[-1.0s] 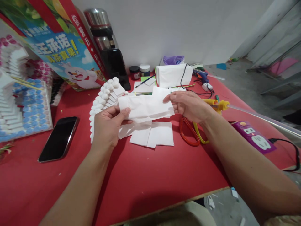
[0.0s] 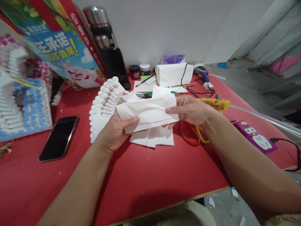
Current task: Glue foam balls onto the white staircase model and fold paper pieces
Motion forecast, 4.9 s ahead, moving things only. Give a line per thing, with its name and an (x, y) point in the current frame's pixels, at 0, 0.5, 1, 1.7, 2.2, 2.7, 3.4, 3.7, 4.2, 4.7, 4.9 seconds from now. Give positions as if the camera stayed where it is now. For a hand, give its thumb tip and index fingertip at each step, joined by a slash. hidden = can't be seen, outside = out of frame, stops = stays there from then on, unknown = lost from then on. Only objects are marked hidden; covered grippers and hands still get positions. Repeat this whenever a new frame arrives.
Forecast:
white paper tissue: (148, 113) (154, 118) (159, 124) (150, 113) (155, 116) (156, 116) (147, 112) (144, 110) (153, 117) stops
red and yellow scissors: (192, 127) (192, 127) (192, 127) (192, 127) (192, 127) (192, 127) (197, 123) (210, 132) (191, 138) (189, 138) (188, 138)
left hand: (144, 119)/(142, 107) (144, 122)/(145, 114) (143, 125)/(148, 132) (153, 125)/(154, 119) (157, 125)/(157, 124) (157, 128)/(156, 134) (152, 123)/(151, 125) (148, 120)/(149, 121) (158, 128)/(156, 131) stops
right hand: (167, 114)/(161, 110) (173, 112)/(169, 111) (175, 109)/(177, 111) (171, 91)/(166, 99) (156, 111)/(160, 113) (178, 89)/(178, 95) (195, 129)/(194, 118) (204, 146)/(196, 127) (183, 154)/(175, 138) unknown

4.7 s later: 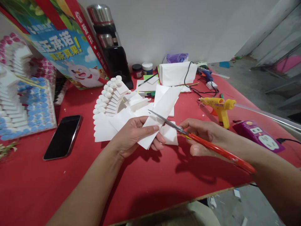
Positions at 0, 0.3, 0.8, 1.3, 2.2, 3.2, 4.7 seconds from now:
white paper tissue: (159, 117) (158, 117) (150, 130) (130, 110) (144, 112) (144, 112) hidden
white paper tissue: (161, 95) (161, 95) (161, 95) (161, 95) (165, 99) (171, 97) (166, 146)
red and yellow scissors: (195, 138) (194, 138) (195, 135) (197, 121) (201, 129) stops
left hand: (163, 127)/(161, 131) (163, 128)/(161, 132) (162, 129)/(160, 132) (142, 105)/(126, 86) (143, 115)/(145, 112) (143, 120)/(145, 110) (145, 132)/(147, 127)

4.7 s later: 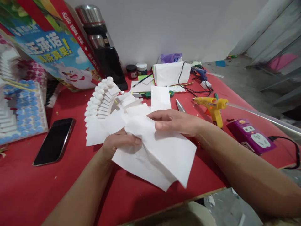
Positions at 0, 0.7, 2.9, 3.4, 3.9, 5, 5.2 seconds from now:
white paper tissue: (154, 149) (150, 114) (155, 122) (147, 115) (148, 115) (151, 117) (154, 118)
left hand: (137, 135)/(140, 129) (140, 117)/(141, 108) (141, 121)/(137, 119) (136, 111)/(130, 108) (136, 113)/(133, 107) (140, 120)/(137, 115) (137, 123)/(138, 117)
right hand: (151, 128)/(147, 127) (163, 106)/(162, 100) unknown

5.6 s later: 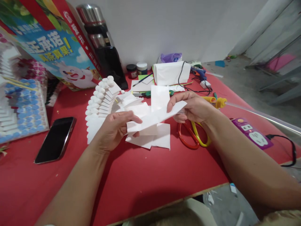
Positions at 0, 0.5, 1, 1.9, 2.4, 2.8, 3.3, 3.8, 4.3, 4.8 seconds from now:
white paper tissue: (157, 118) (160, 125) (160, 122) (153, 114) (157, 116) (157, 116) (146, 111) (144, 109) (149, 115) (150, 116)
red and yellow scissors: (191, 127) (191, 127) (191, 127) (191, 127) (191, 127) (191, 127) (188, 123) (203, 127) (189, 137) (185, 135)
left hand: (136, 116)/(138, 123) (150, 137)/(154, 135) (150, 134)/(153, 134) (155, 123)/(156, 119) (156, 130)/(159, 123) (160, 128)/(158, 127) (149, 120)/(149, 122) (148, 119)/(147, 121) (152, 124)/(151, 124) (154, 125)/(152, 126)
right hand: (177, 112)/(170, 110) (171, 111)/(170, 114) (169, 112)/(167, 115) (161, 97)/(159, 105) (155, 105)/(160, 108) (156, 101)/(164, 111) (191, 132)/(193, 128) (197, 139)/(193, 129) (185, 159)/(176, 140) (180, 155)/(175, 139)

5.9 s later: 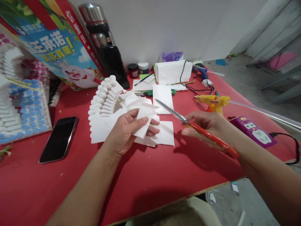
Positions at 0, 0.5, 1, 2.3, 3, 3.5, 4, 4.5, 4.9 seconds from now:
white paper tissue: (143, 122) (140, 109) (136, 105) stops
red and yellow scissors: (194, 126) (202, 120) (184, 131) (171, 128) (173, 126) (169, 129) (173, 123) (170, 128) (169, 127)
left hand: (152, 118)/(151, 115) (147, 115)/(142, 93) (176, 129)/(175, 124) (173, 128)/(173, 141) (171, 125)/(172, 131) (173, 129)/(171, 140) (149, 116)/(148, 122) (172, 127)/(171, 133) (171, 126)/(171, 136)
right hand: (180, 135)/(184, 129) (205, 95)/(196, 124) (188, 121)/(179, 138) (161, 145)/(158, 116) (183, 108)/(167, 138) (173, 117)/(166, 142) (186, 98)/(159, 127) (176, 111)/(168, 140) (174, 112)/(168, 144)

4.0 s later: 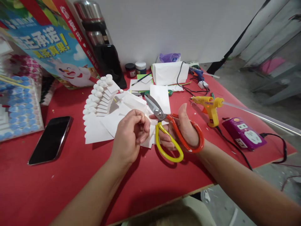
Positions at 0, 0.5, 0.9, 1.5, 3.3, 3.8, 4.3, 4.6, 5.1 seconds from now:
red and yellow scissors: (168, 124) (166, 129) (165, 128) (165, 127) (197, 115) (183, 116) (185, 125) stops
left hand: (146, 117)/(145, 123) (168, 128)/(167, 134) (167, 127)/(167, 137) (167, 125)/(166, 134) (243, 207)/(260, 203) (144, 117)/(153, 116) (145, 120)/(152, 117) (145, 120)/(152, 119) (148, 125)/(157, 123)
right hand: (182, 99)/(155, 128) (172, 112)/(164, 141) (170, 113)/(164, 145) (171, 108)/(166, 138) (182, 110)/(194, 116) (176, 117)/(184, 116) (172, 105)/(171, 109) (170, 106)/(170, 110) (173, 105)/(171, 109)

